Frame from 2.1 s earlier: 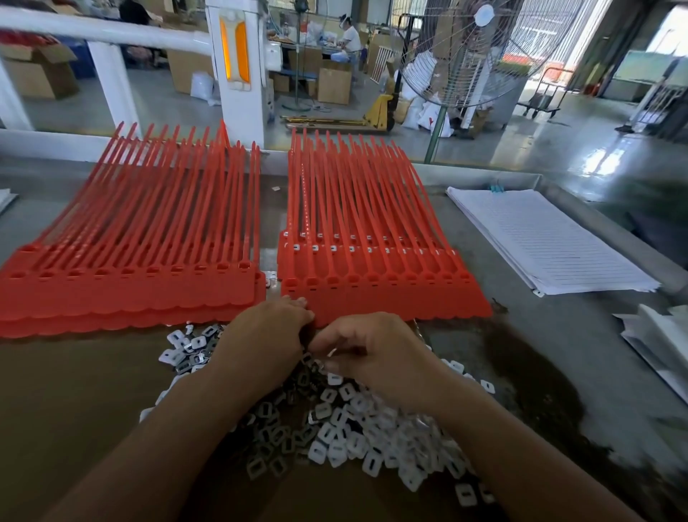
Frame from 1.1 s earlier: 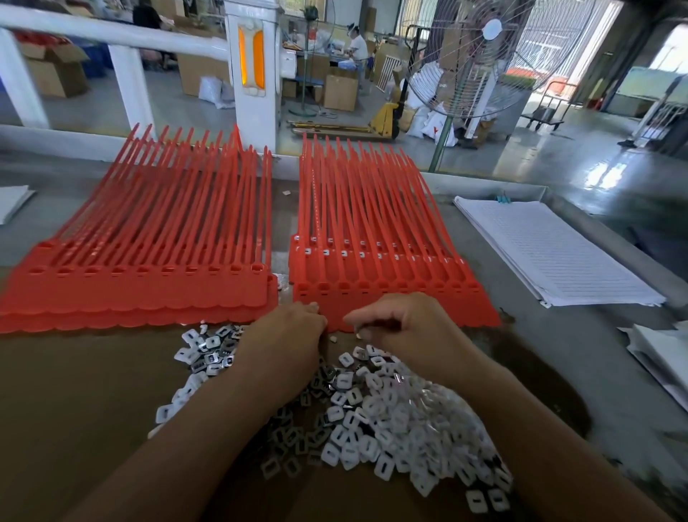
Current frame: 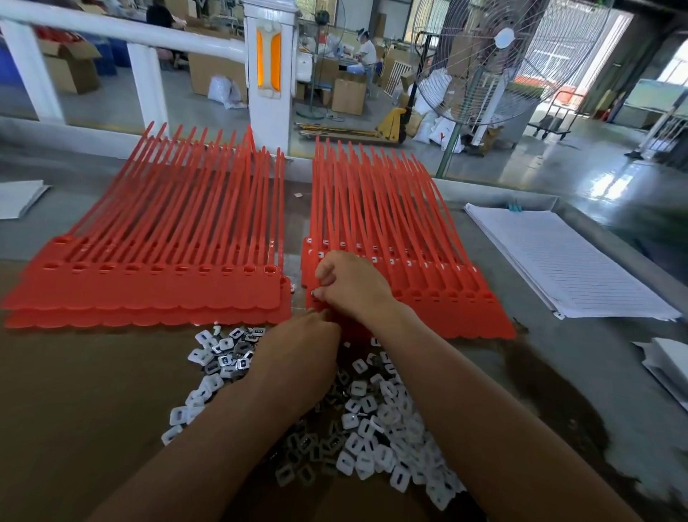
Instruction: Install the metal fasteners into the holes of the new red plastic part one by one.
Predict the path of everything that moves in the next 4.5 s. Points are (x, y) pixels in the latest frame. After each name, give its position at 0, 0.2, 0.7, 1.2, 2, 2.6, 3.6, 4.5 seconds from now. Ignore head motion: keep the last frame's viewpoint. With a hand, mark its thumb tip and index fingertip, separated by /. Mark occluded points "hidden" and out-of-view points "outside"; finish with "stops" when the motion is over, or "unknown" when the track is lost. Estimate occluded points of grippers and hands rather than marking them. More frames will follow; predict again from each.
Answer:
small metal fastener: hidden hidden hidden (341, 362) (363, 325) (365, 308) (336, 294) (337, 294)
left hand: (329, 326)/(344, 324) (329, 329)/(346, 324) (325, 330)/(347, 320) (329, 328)/(348, 313) (322, 332)/(349, 306) (322, 329)/(346, 308) (323, 333)/(346, 317) (321, 325)/(345, 317)
right hand: (318, 287)/(316, 282) (313, 289)/(315, 282) (320, 289)/(308, 284) (342, 363)/(333, 352) (359, 321)/(361, 328) (356, 307)/(355, 304) (337, 293)/(334, 292) (334, 376)/(318, 356)

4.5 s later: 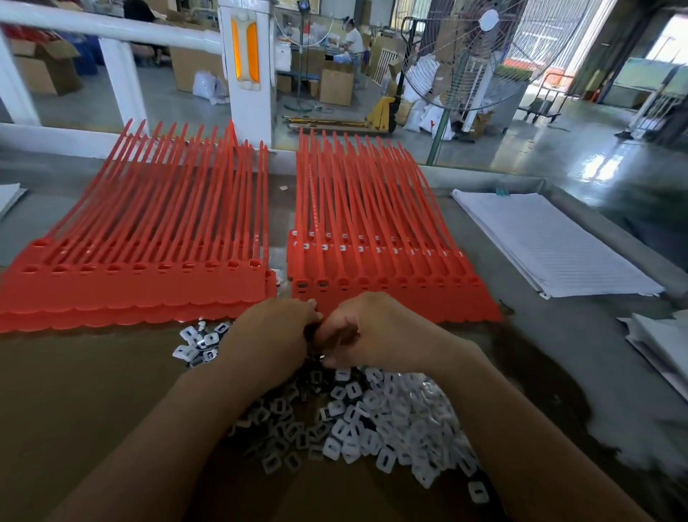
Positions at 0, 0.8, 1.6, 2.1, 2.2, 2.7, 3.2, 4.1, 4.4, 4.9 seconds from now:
small metal fastener: (323, 356) (320, 330) (349, 296) (363, 293) (362, 284) (342, 281) stops
small metal fastener: hidden hidden hidden hidden hidden hidden hidden hidden (311, 370) (328, 343)
left hand: (307, 316)/(331, 307) (311, 318)/(329, 315) (298, 322)/(333, 289) (302, 322)/(333, 291) (303, 322)/(332, 291) (303, 321)/(332, 300) (304, 321)/(331, 301) (315, 314)/(336, 306) (314, 320)/(335, 311) (310, 319)/(330, 320)
right hand: (321, 364)/(304, 346) (319, 334)/(311, 329) (338, 294)/(338, 297) (357, 293)/(355, 288) (357, 288)/(355, 277) (347, 276)/(329, 272) (344, 281)/(332, 277) (311, 373)/(298, 356) (309, 375)/(304, 365) (323, 352)/(314, 340)

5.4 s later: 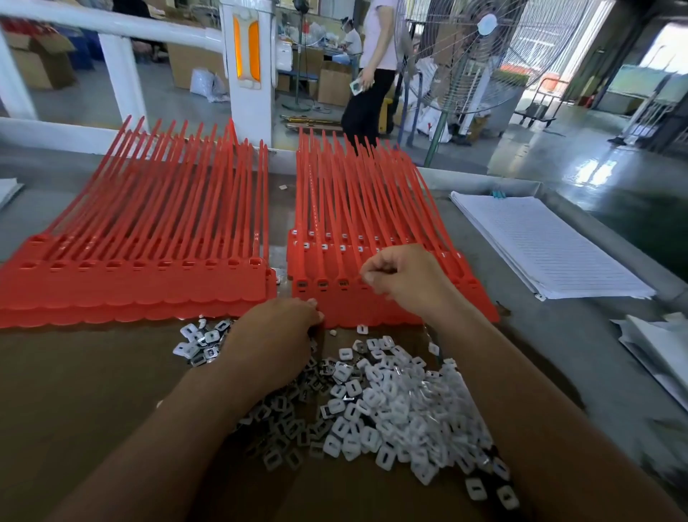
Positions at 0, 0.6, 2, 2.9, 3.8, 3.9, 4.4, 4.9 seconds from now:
small metal fastener: hidden hidden hidden (310, 342) (368, 282) (376, 279) (372, 296) (372, 301)
left hand: (304, 317)/(333, 291) (306, 317)/(329, 291) (306, 314)/(333, 312) (296, 324)/(328, 317) (284, 321)/(325, 293) stops
right hand: (362, 274)/(354, 277) (359, 276)/(354, 280) (312, 345)/(301, 338) (305, 334)/(304, 341) (362, 279)/(370, 296) (373, 276)/(379, 290) (368, 288)/(363, 285) (367, 301)/(366, 299)

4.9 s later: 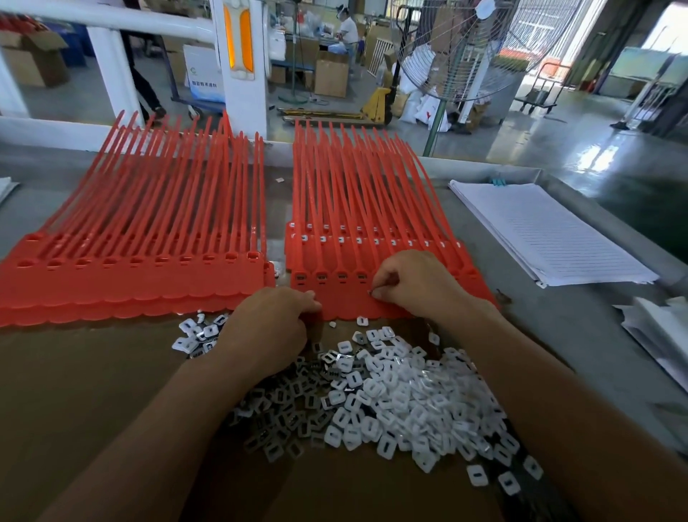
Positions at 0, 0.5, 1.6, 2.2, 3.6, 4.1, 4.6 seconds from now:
small metal fastener: (373, 291) (377, 285) (381, 272) hidden hidden (382, 272) (382, 272)
small metal fastener: hidden hidden hidden hidden (379, 284) (403, 267) (399, 273)
right hand: (368, 291)/(367, 288) (374, 287)/(375, 280) (376, 273)/(373, 266) (344, 320)/(332, 313) (374, 283)/(370, 281) (401, 263)/(394, 266) (396, 270)/(391, 273)

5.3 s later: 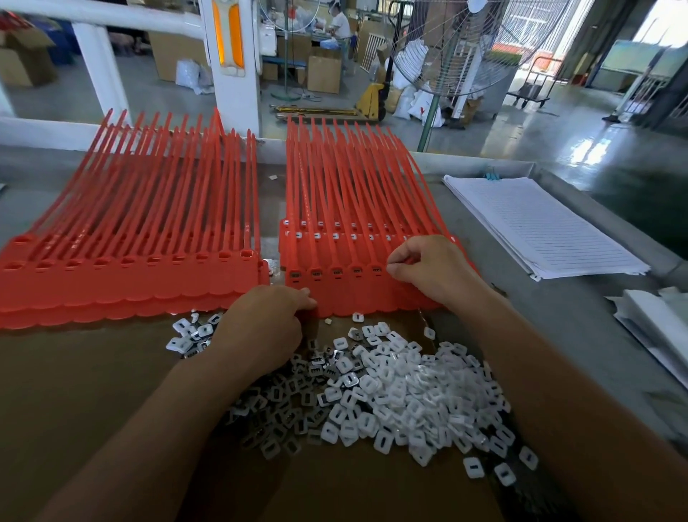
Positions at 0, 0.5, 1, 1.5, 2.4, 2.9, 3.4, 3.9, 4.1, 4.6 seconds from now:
small metal fastener: hidden hidden (322, 347) (361, 298) (413, 268) stops
small metal fastener: hidden hidden hidden hidden hidden hidden hidden (315, 370) (315, 355) (373, 296)
right hand: (383, 264)/(383, 264) (315, 350)/(299, 331) (318, 339)/(320, 339) (355, 306)/(346, 298) (408, 268)/(400, 268) (406, 264)/(401, 260) (350, 304)/(345, 301) (310, 368)/(303, 359) (314, 354)/(310, 347) (369, 299)/(356, 292)

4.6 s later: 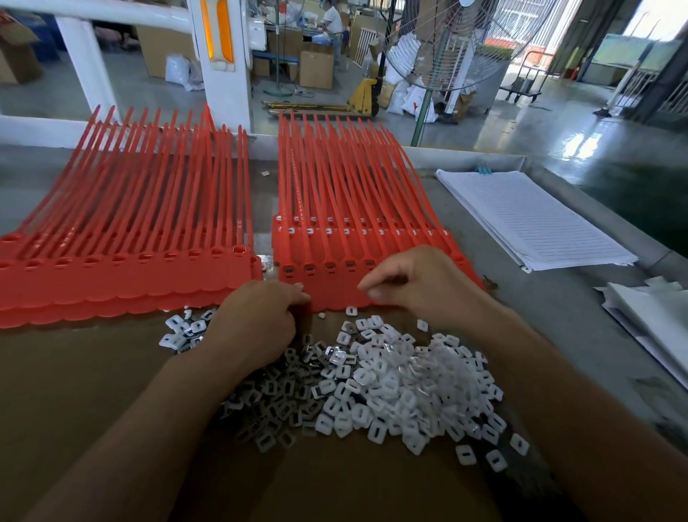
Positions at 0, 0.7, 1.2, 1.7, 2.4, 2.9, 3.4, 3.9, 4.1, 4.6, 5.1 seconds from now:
small metal fastener: (364, 291) (424, 259) stops
small metal fastener: hidden hidden hidden hidden (322, 359) (355, 302) (445, 254) (443, 261) stops
right hand: (361, 295)/(349, 287) (423, 256)/(415, 256) (418, 261)/(417, 252) (415, 248)/(408, 245) (313, 359)/(316, 350) (351, 298)/(347, 302) (443, 253)/(434, 254) (444, 257)/(436, 258) (444, 257)/(435, 260) (438, 260)/(437, 254) (439, 261)/(432, 253)

